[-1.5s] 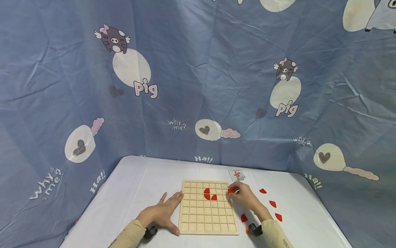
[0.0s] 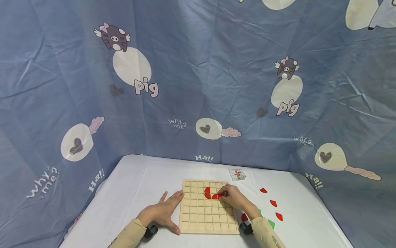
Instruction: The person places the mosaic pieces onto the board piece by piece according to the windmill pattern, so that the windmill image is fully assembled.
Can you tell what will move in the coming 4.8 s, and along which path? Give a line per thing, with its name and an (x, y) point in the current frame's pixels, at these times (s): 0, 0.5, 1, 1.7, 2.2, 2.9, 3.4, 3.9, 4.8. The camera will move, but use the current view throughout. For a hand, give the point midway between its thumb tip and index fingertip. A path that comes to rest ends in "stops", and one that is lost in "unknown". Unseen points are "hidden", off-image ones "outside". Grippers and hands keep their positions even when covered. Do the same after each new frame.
right hand: (214, 197) (215, 197) (215, 197) (216, 197) (226, 190) (252, 188) (258, 189) (259, 191) (255, 194)

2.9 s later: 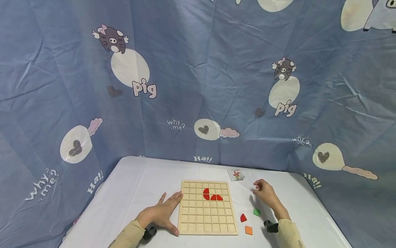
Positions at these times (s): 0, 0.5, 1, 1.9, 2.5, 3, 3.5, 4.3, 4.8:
red quarter-circle mosaic piece: (262, 190) (262, 190) (262, 191) (259, 192) (256, 193) (256, 193) (255, 193) (243, 191) (229, 192)
right hand: (250, 188) (257, 189) (258, 191) (253, 194) (252, 195) (251, 195) (250, 194) (238, 193) (224, 193)

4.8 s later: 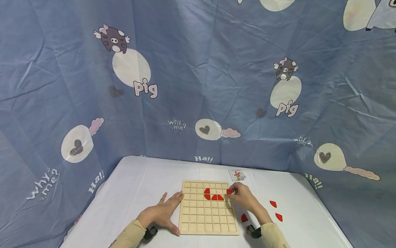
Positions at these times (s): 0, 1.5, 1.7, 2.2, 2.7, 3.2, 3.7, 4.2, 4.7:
red quarter-circle mosaic piece: (230, 192) (201, 203) stops
right hand: (225, 193) (197, 205) (196, 204) (196, 205) (197, 203) stops

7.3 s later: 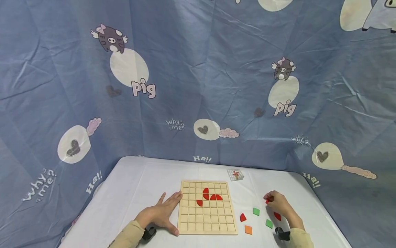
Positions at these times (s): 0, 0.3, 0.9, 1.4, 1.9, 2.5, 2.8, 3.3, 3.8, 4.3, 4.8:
red quarter-circle mosaic piece: (269, 200) (269, 200) (269, 201) (269, 199) (268, 198) (249, 196) (234, 196) (214, 199) (208, 202) stops
right hand: (263, 202) (263, 201) (265, 202) (263, 202) (261, 201) (243, 197) (227, 197) (209, 201) (202, 204) stops

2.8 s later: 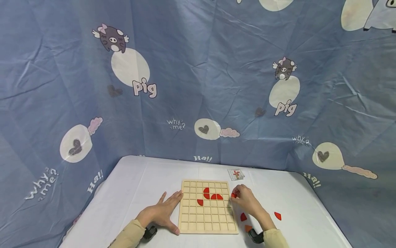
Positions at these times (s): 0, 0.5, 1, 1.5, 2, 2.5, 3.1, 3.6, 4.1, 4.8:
red quarter-circle mosaic piece: (235, 196) (215, 199) (209, 201) stops
right hand: (227, 196) (210, 200) (202, 203) (202, 203) (202, 202) (202, 202) (208, 200) (226, 202) (238, 212) (238, 216)

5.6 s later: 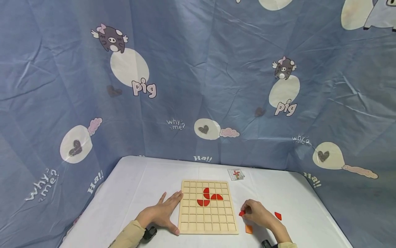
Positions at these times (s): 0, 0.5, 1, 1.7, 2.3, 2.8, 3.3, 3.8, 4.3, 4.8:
red quarter-circle mosaic piece: (242, 214) (243, 211) (243, 213) (242, 210) (237, 202) (221, 201) (215, 204) stops
right hand: (238, 214) (238, 213) (238, 214) (238, 212) (231, 203) (215, 203) (210, 205) stops

